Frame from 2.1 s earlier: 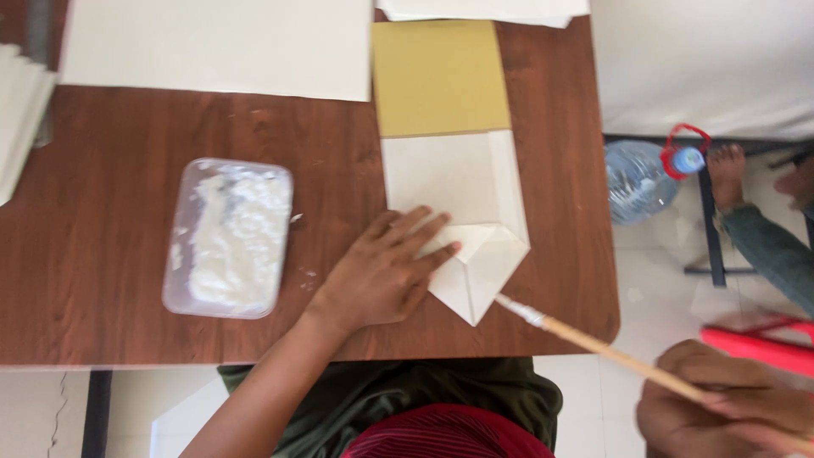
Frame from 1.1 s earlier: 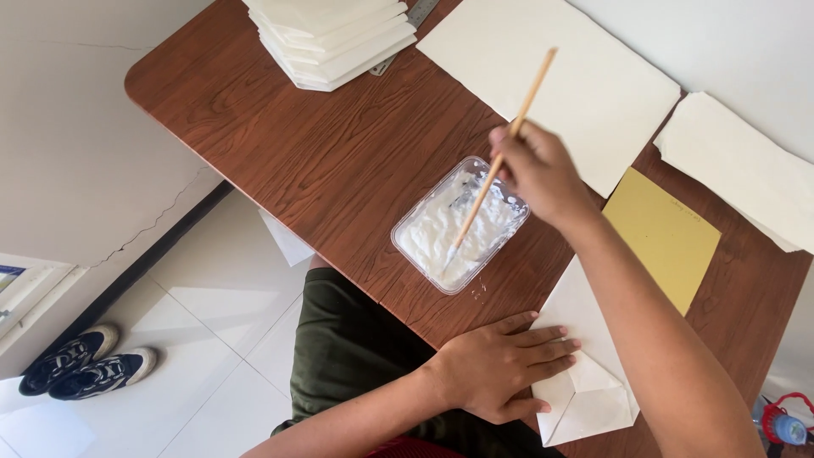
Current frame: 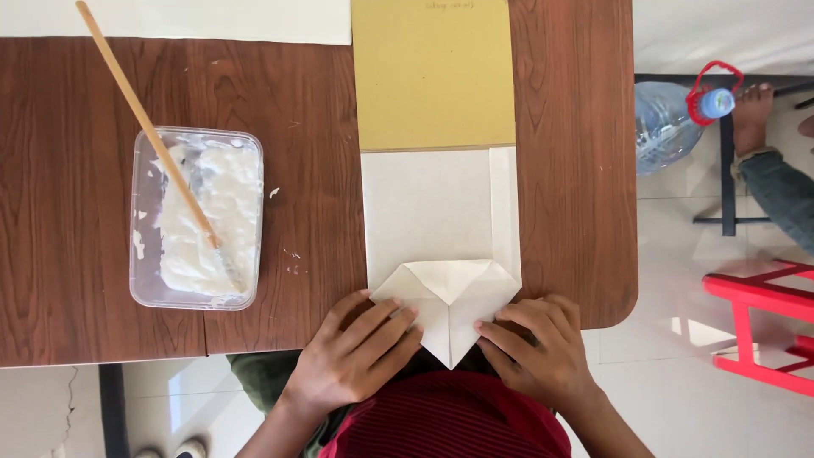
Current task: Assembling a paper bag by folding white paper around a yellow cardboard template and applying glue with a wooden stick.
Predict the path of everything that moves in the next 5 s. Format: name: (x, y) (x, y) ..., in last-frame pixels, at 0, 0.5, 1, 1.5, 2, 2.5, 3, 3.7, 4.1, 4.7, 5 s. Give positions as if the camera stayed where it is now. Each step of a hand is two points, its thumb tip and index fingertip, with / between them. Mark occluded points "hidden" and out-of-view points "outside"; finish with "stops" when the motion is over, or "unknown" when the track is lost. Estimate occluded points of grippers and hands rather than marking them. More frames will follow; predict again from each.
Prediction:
white paper bag: (441, 242) (444, 241) (447, 238) (447, 235) (445, 234) (446, 229) (447, 222) (448, 216) stops
yellow cardboard template: (436, 131) (439, 130) (439, 130) (441, 131) (441, 130) (440, 124) (441, 118) (441, 111) stops
left hand: (411, 332)/(414, 331) (425, 338)/(418, 332) (422, 333)/(419, 337) (432, 325)/(423, 321) (428, 316)/(416, 317) (433, 304)/(414, 307) (436, 296)/(418, 298) (419, 289)/(457, 266) (435, 293)/(448, 264) (428, 296)/(446, 272) (441, 282)/(445, 265)
right hand: (483, 324)/(482, 327) (476, 332)/(480, 326) (485, 332)/(491, 331) (485, 318)/(484, 315) (475, 310)/(479, 304) (471, 296)/(477, 297) (471, 288)/(480, 289) (475, 283)/(483, 284) (475, 283)/(510, 239) (464, 275)/(486, 237) (466, 275)/(476, 237)

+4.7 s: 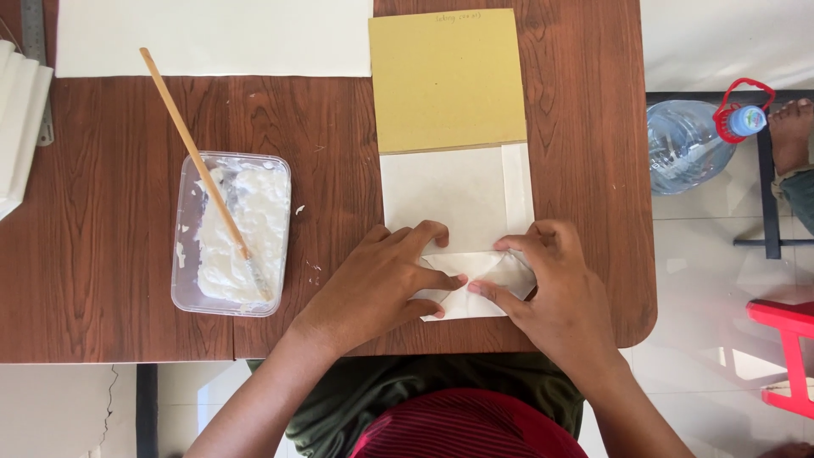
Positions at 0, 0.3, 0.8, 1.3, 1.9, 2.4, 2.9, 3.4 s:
white paper bag: (458, 230) (459, 230) (461, 230) (462, 230) (459, 232) (459, 235) (473, 291) (478, 312)
yellow cardboard template: (452, 132) (454, 134) (453, 134) (455, 132) (451, 134) (449, 132) (451, 175) (432, 195)
left hand: (439, 309)/(458, 286) (452, 295)/(456, 280) (447, 311)/(466, 297) (460, 305)/(464, 298) (453, 286)/(467, 276) (463, 358)/(458, 301) (456, 377)/(474, 363) (414, 416)/(411, 374)
right hand: (474, 290)/(497, 253) (476, 290)/(487, 254) (497, 310)/(484, 255) (485, 299)/(485, 254) (484, 283)/(489, 280) (489, 331)/(484, 318) (501, 408)/(492, 416) (497, 385)/(474, 391)

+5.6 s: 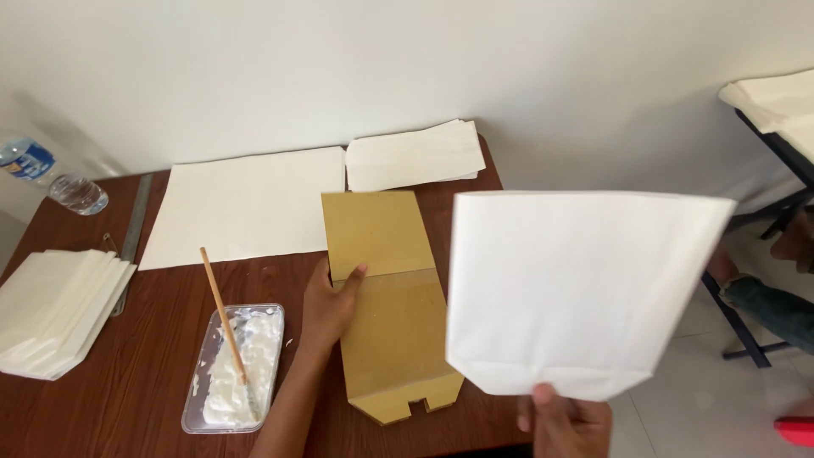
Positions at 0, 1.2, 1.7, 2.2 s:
white paper bag: (572, 290) (77, 345) outside outside
yellow cardboard template: (385, 286) (409, 281) stops
left hand: (364, 264)/(350, 250) (34, 457)/(56, 455) outside outside

